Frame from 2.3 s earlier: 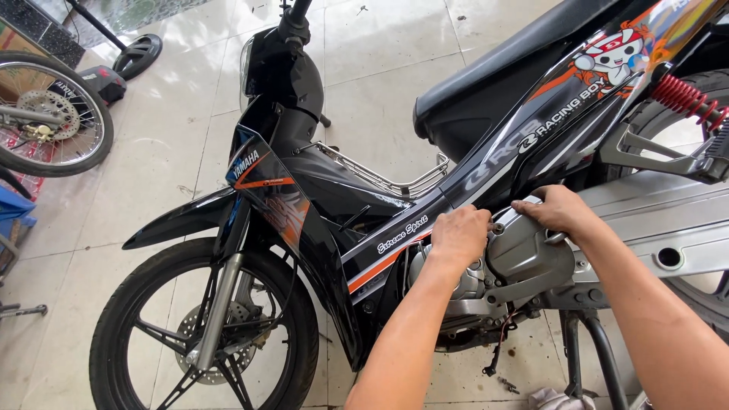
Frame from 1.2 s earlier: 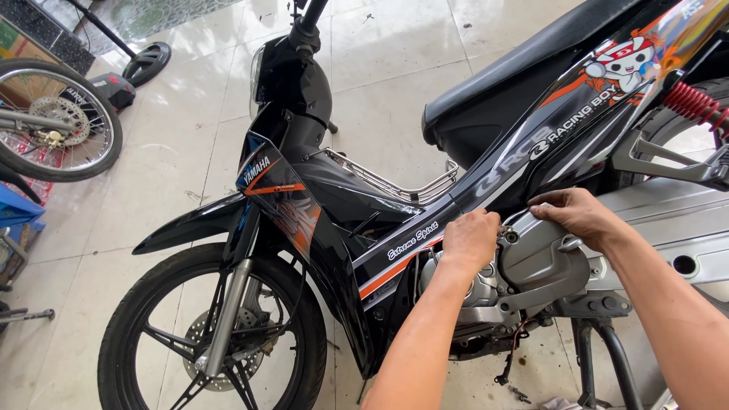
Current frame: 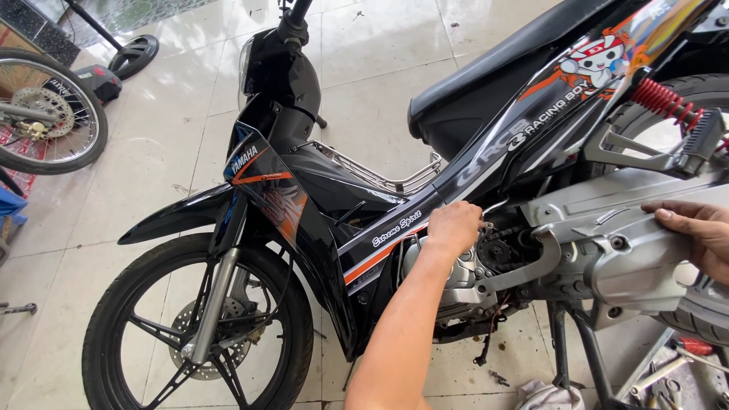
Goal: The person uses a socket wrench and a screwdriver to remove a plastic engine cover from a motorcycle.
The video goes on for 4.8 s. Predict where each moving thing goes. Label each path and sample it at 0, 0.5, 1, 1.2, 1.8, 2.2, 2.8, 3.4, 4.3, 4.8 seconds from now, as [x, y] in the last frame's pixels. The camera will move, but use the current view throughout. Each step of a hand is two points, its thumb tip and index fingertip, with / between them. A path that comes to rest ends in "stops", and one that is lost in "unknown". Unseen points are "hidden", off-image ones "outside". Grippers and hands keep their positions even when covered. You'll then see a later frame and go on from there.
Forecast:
gray plastic engine cover: [638, 260] [612, 352] outside outside [582, 405] [535, 398] outside [494, 406] [479, 359] [480, 358]
left hand: [479, 223]/[474, 224] [493, 229]/[482, 223] [488, 307]/[479, 289] [488, 330]/[480, 311] outside outside/[491, 400] outside/[446, 405] [487, 399]/[457, 382] [460, 385]/[448, 364] [486, 334]/[477, 300]
right hand: [657, 215]/[645, 208] [674, 372]/[664, 354] outside outside outside outside [539, 338]/[525, 296] outside unknown

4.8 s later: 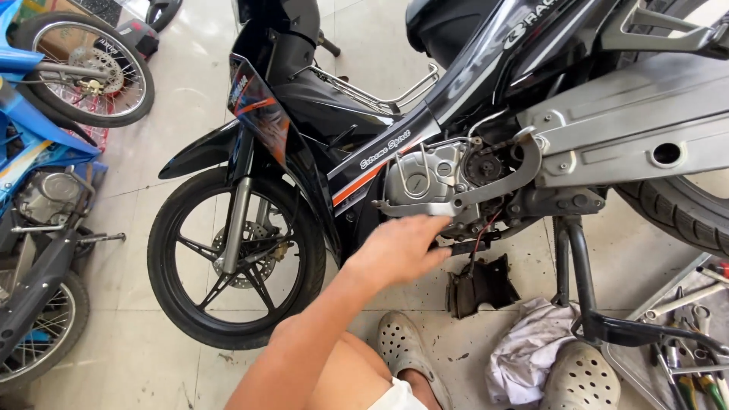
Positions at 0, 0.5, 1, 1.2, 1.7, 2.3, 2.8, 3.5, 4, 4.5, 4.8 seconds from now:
blue utility knife: hidden [659, 259] [530, 218] [528, 215] [533, 208] [541, 207] [528, 205] [552, 207] [536, 205] [537, 206] [537, 211]
left hand: [446, 254]/[447, 223] [438, 204]/[442, 184] [426, 180]/[428, 161] [427, 179]/[428, 159] [427, 179]/[428, 161] stops

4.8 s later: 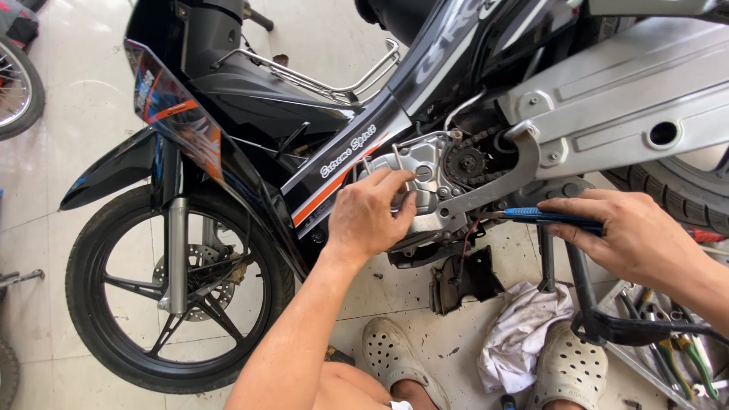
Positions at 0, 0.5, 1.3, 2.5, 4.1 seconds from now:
blue utility knife: [541, 216] [626, 203] [623, 196] [630, 194] [720, 312]
right hand: [551, 232]/[538, 205] [572, 231]/[561, 199] [578, 224]/[567, 195] [587, 215]/[574, 188] [656, 336]/[677, 315]

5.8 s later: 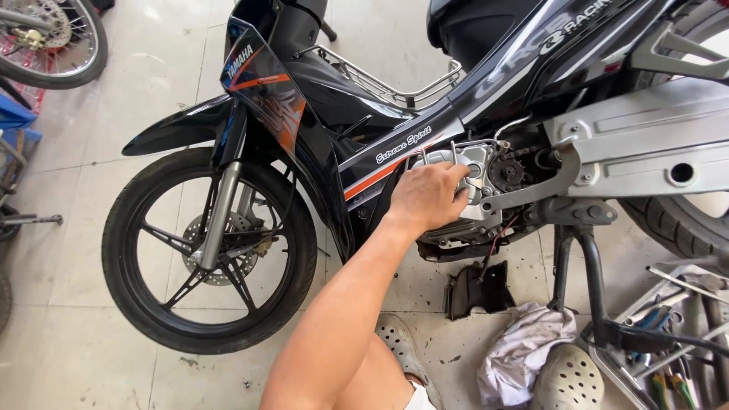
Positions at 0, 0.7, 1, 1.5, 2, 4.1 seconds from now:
left hand: [466, 192]/[462, 179] [467, 193]/[463, 184] [468, 192]/[463, 182] [467, 194]/[464, 183] [470, 193]/[469, 172] [563, 229]/[562, 222]

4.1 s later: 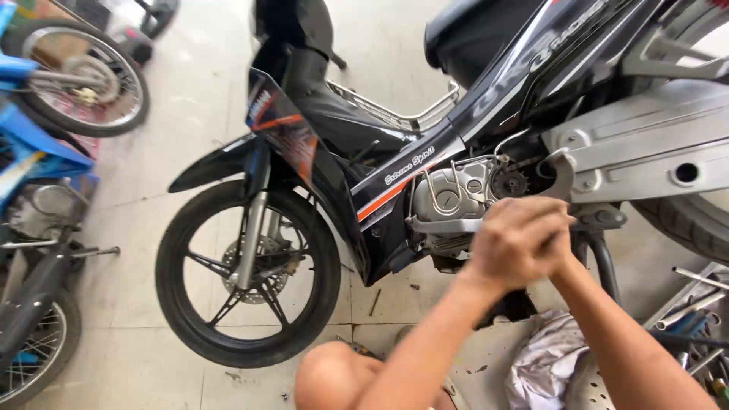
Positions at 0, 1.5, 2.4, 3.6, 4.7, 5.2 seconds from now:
gray plastic engine cover: [509, 307] [509, 307] [486, 282] [689, 212] [631, 161] [623, 158]
left hand: [568, 230]/[567, 223] [457, 255]/[450, 226] [418, 288]/[416, 252] [478, 258]/[473, 224] [506, 194]/[502, 176] [502, 195]/[499, 174]
right hand: [541, 190]/[531, 216] outside [452, 308]/[461, 308] outside [656, 96]/[660, 103] [670, 116]/[668, 88]

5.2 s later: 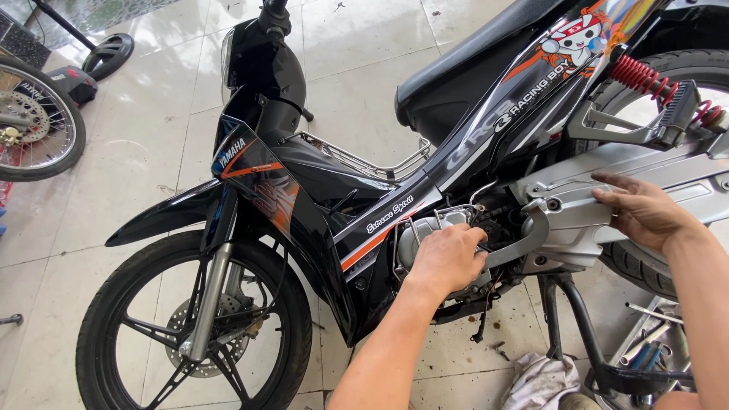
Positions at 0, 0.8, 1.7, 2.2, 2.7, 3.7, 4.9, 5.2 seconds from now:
gray plastic engine cover: [572, 225] [563, 230] [535, 228] [512, 221] [512, 217] [523, 217] [515, 220] [513, 221]
left hand: [486, 253]/[481, 237] [485, 255]/[478, 236] [480, 246]/[476, 231] [455, 217]/[465, 210] [465, 217]/[472, 216] [469, 213]/[483, 204] [468, 204]/[474, 201] [466, 206]/[472, 205]
right hand: [596, 194]/[590, 175] [600, 206]/[596, 193] [568, 204]/[556, 195] [543, 192]/[536, 183] [515, 173]/[511, 178] [537, 174]/[537, 178] [524, 170]/[528, 172] [518, 189]/[526, 174]

